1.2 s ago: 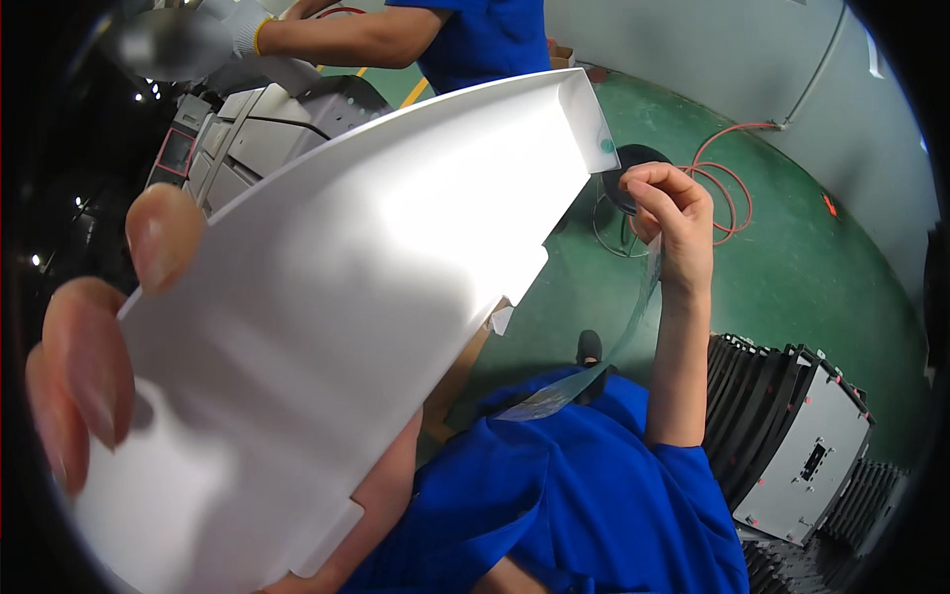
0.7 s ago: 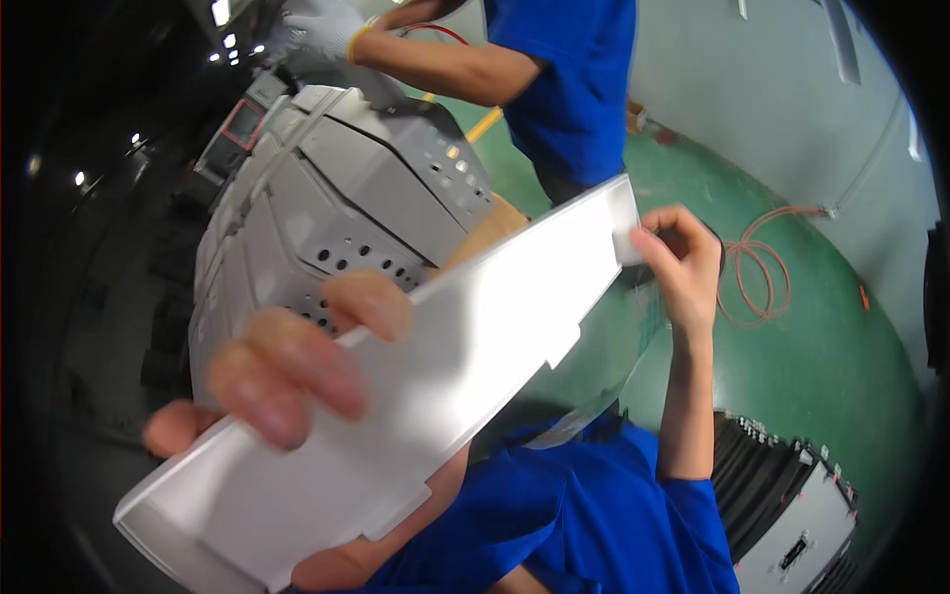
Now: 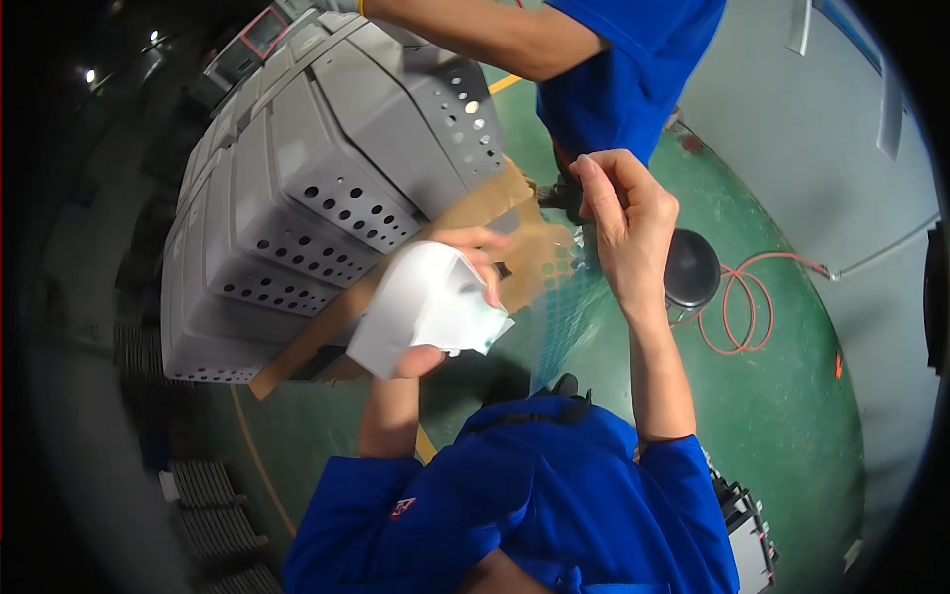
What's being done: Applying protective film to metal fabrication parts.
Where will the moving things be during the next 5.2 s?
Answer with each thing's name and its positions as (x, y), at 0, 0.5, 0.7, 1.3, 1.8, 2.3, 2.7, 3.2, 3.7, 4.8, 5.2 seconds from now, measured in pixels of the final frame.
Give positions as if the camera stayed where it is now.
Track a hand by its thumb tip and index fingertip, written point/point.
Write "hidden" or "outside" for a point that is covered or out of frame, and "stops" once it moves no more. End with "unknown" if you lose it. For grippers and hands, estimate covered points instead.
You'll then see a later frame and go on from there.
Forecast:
white tapered metal panel: (430, 304) (408, 296) (353, 295) (304, 275) (290, 243) (266, 300) (200, 354) (243, 360) (362, 264) (530, 41) (552, 29)
long white curved metal panel: hidden (222, 192) (222, 192) (222, 192) (282, 157) (299, 138) (232, 239) (259, 378) (426, 226) (652, 79) (666, 51)
clear blue-green protective film: (566, 312) (478, 239) (418, 232) (354, 241) (380, 153) (373, 173) (357, 235) (335, 387) (500, 384) (611, 208) (648, 167)
left hand: (425, 367)/(478, 254) (401, 336)/(456, 250) (335, 323)/(406, 246) (289, 304)/(337, 234) (277, 261)/(308, 202) (248, 327)/(254, 263) (209, 359)/(207, 303) (211, 400)/(207, 320) (343, 283)/(371, 203) (499, 26)/(531, 1) (519, 17)/(540, 0)
right hand: (582, 161)/(583, 174) (503, 127)/(498, 126) (425, 132)/(427, 126) (341, 210)/(330, 181) (331, 128)/(312, 112) (334, 140)/(331, 140) (322, 240)/(293, 221) (295, 426)/(284, 406) (512, 319)/(515, 314) (656, 154)/(661, 165) (678, 119)/(689, 129)

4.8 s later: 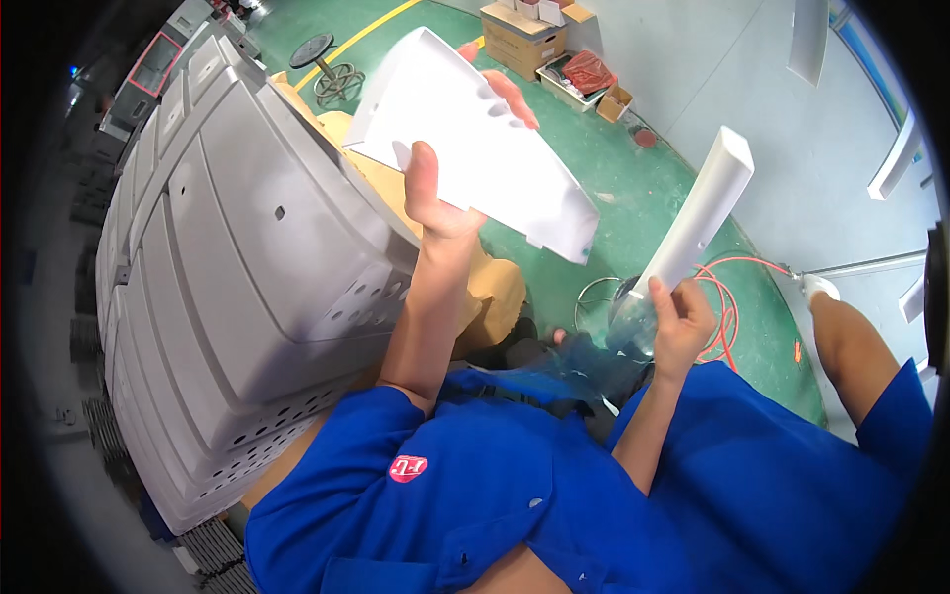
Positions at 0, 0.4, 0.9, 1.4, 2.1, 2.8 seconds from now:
white tapered metal panel: (475, 151) (501, 78) (509, 33) outside outside outside
long white curved metal panel: (695, 227) (688, 129) (577, 16) outside outside outside
clear blue-green protective film: (597, 361) (634, 266) (627, 113) (488, 16) outside outside
left hand: (408, 140)/(467, 41) (441, 64)/(473, 17) (478, 16)/outside outside outside outside
right hand: (656, 278)/(662, 291) (672, 186)/(686, 201) (611, 64)/(616, 63) (447, 4)/(449, 1) outside outside

